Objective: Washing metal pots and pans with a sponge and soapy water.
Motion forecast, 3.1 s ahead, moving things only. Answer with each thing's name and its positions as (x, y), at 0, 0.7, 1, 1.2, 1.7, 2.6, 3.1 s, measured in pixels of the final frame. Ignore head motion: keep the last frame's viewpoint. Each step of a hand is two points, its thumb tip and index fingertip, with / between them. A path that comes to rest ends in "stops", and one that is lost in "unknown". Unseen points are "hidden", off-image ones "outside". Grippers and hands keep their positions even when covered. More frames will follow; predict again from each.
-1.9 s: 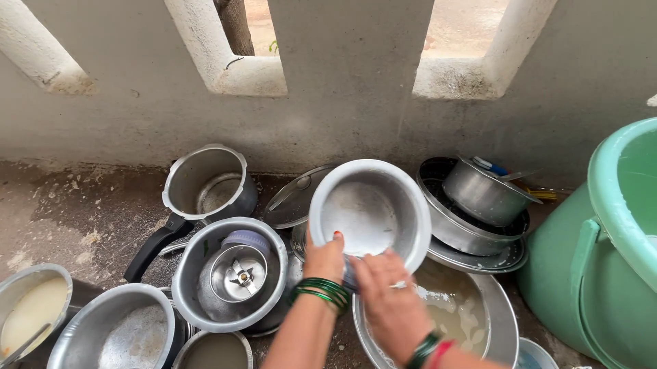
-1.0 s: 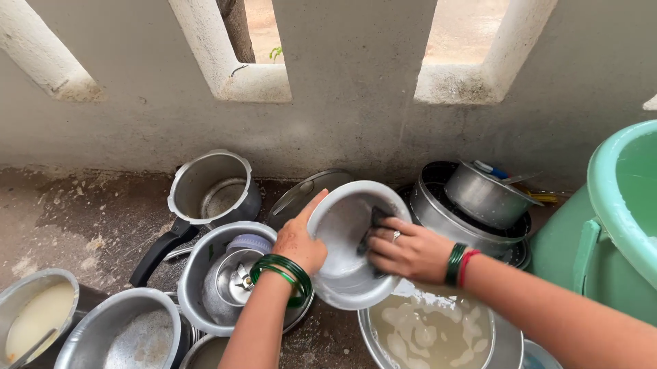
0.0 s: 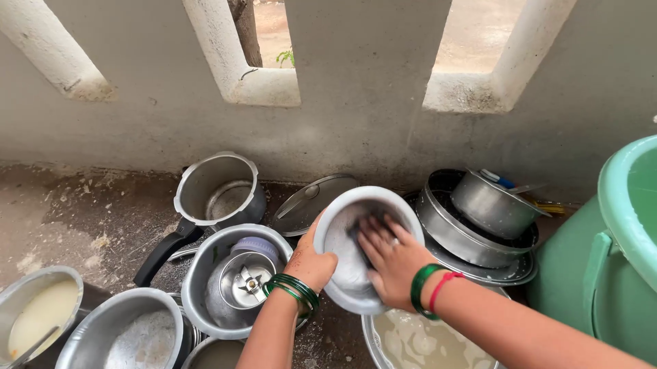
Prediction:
small round aluminium pot: (366, 249) (369, 243) (360, 253) (359, 240) (364, 259) (490, 186) (510, 184)
dark scrub pad: (365, 225) (382, 257) (391, 274) (331, 273) (363, 253) (490, 151) (531, 321)
left hand: (328, 260)/(334, 211) (331, 255)/(333, 207) (324, 254)/(326, 215) (325, 238)/(321, 217) (332, 249)/(346, 199) (466, 200)/(463, 194) (495, 316)/(492, 318)
right hand: (368, 290)/(356, 249) (356, 291)/(356, 275) (388, 290)/(377, 279) (349, 288)/(338, 259) (382, 279)/(365, 240) (481, 179)/(499, 160) (545, 336)/(542, 314)

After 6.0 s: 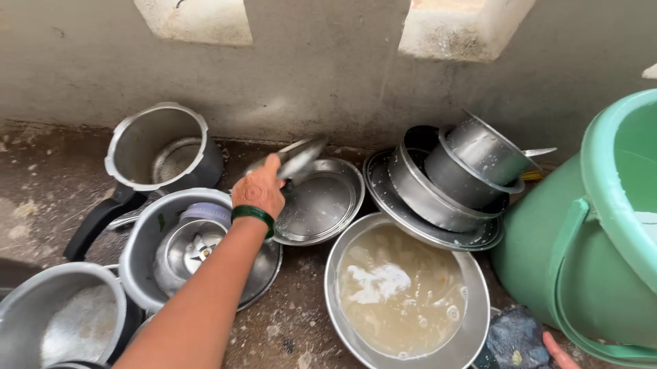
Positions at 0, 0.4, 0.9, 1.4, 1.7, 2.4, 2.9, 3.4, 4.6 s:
dark scrub pad: hidden (466, 281) (314, 263) (320, 193) (324, 160) hidden hidden hidden hidden
domed steel lid with black knob: (291, 162) (284, 200) (334, 231) (314, 222) (349, 265) (335, 240) (364, 244) (370, 247) (202, 202)
left hand: (276, 187)/(272, 173) (269, 169)/(262, 182) (273, 215)/(302, 208) (260, 203)/(295, 204) (310, 218)/(323, 235) (273, 206)/(300, 212) (283, 202)/(312, 209) (276, 207)/(303, 210) (160, 174)/(192, 177)

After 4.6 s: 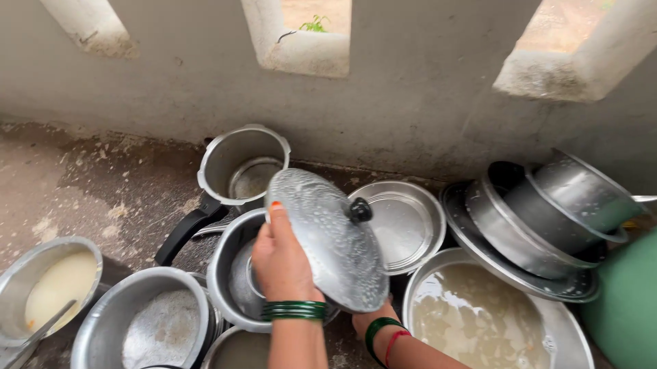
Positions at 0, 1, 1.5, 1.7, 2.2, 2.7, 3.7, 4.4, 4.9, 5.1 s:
dark scrub pad: hidden (516, 325) hidden hidden hidden hidden (441, 298) outside (610, 266) (627, 272)
domed steel lid with black knob: (328, 241) (468, 246) (602, 273) (628, 248) (602, 281) (614, 291) (472, 242) (506, 233) (487, 235) (487, 237)
left hand: (274, 204)/(300, 208) (418, 222)/(450, 219) (656, 300)/(600, 262) (648, 284)/(593, 267) (652, 292)/(594, 311) (645, 292)/(611, 289) (456, 232)/(466, 230) (418, 200)/(428, 187) (405, 227)/(399, 219) (387, 230)/(379, 230)
right hand: (362, 321)/(362, 308) outside/(517, 316) outside/(630, 221) outside/(642, 202) (652, 213)/(623, 216) (624, 184)/(608, 202) (478, 282)/(466, 257) (549, 361)/(571, 308) (629, 236)/(566, 220) (626, 222)/(583, 223)

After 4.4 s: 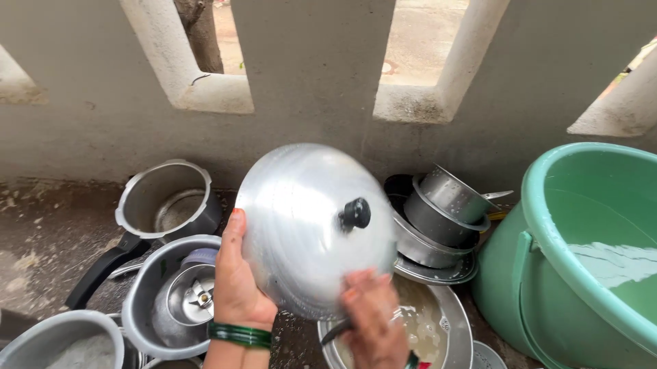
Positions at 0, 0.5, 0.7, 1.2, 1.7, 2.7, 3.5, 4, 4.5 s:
dark scrub pad: (337, 330) (418, 247) (409, 249) (389, 288) (367, 300) (329, 320) (345, 242) (301, 291) (311, 278)
domed steel lid with black knob: (316, 231) (320, 235) (325, 237) (330, 274) (356, 285) (326, 279) (340, 270) (333, 262) (325, 263)
left hand: (239, 214)/(262, 203) (243, 235)/(260, 231) (244, 240)/(258, 242) (258, 253)/(272, 248) (285, 252)/(292, 229) (261, 246)/(269, 225) (269, 251)/(263, 234) (257, 256)/(252, 240) (253, 267)/(247, 254)
right hand: (343, 319)/(353, 278) (425, 223)/(392, 217) (400, 214)/(389, 218) (384, 323)/(359, 291) (304, 271)/(332, 221) (346, 353)/(326, 293) (336, 274)/(345, 223) (304, 320)/(296, 269) (314, 305)/(324, 255)

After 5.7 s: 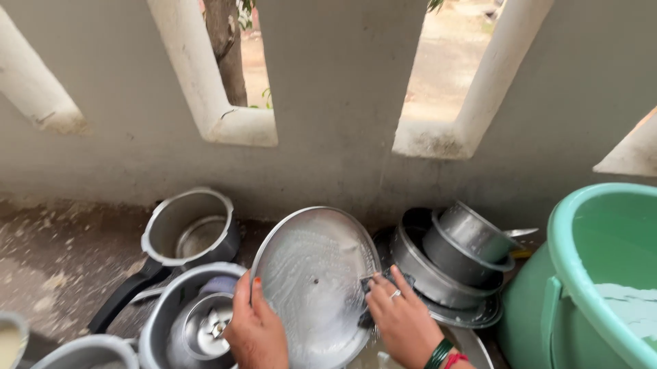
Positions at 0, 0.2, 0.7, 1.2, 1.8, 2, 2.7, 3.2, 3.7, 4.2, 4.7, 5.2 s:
dark scrub pad: (382, 294) (349, 339) (346, 254) (365, 342) (344, 332) (387, 271) (435, 222) (456, 201) (472, 192) outside (483, 368) outside
domed steel lid with black knob: (316, 284) (306, 282) (353, 301) (333, 309) (344, 276) (379, 227) (425, 211) (433, 205) (426, 206) stops
left hand: (251, 286)/(243, 273) (246, 288)/(240, 273) (281, 273)/(283, 256) (266, 271)/(271, 258) (263, 236)/(266, 222) (299, 187)/(299, 180) (412, 160)/(402, 155) (454, 176)/(430, 147) (429, 203)/(403, 191) (467, 366)/(473, 366) outside outside
right hand: (376, 321)/(366, 299) (339, 352)/(337, 345) (321, 288)/(351, 237) outside/(346, 326) (361, 359)/(332, 334) (414, 320)/(371, 276) (417, 245)/(419, 209) (452, 203)/(446, 197) (496, 186)/(490, 183) outside outside outside

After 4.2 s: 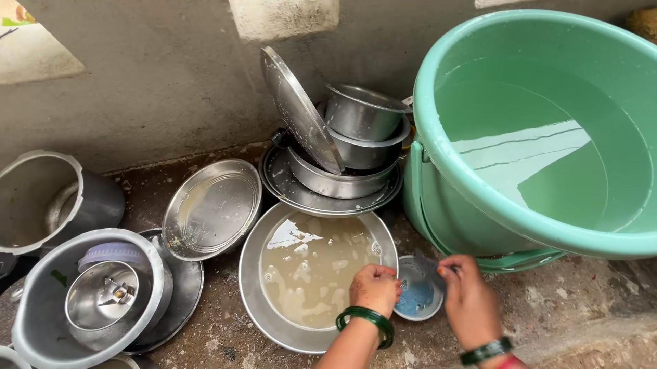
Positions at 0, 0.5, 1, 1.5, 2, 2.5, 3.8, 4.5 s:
dark scrub pad: (421, 275) (413, 265) (413, 281) (434, 268) (251, 246) (250, 200) hidden hidden
shallow steel plate: (212, 209) (212, 209) (212, 209) (212, 209) (213, 216) (152, 187) (193, 276) (155, 274)
left hand: (388, 276)/(395, 274) (415, 278)/(405, 273) (407, 286)/(407, 296) (275, 264)/(284, 261) (206, 268)/(209, 260) (106, 193)/(113, 190) (116, 228)/(152, 258) (70, 202)/(114, 220)
right hand: (443, 270)/(446, 262) (401, 305)/(407, 297) (406, 307)/(407, 301) (441, 260)/(428, 259) (269, 225)/(266, 227) (264, 186)/(259, 186) (115, 182)/(121, 157) (103, 160)/(118, 154)

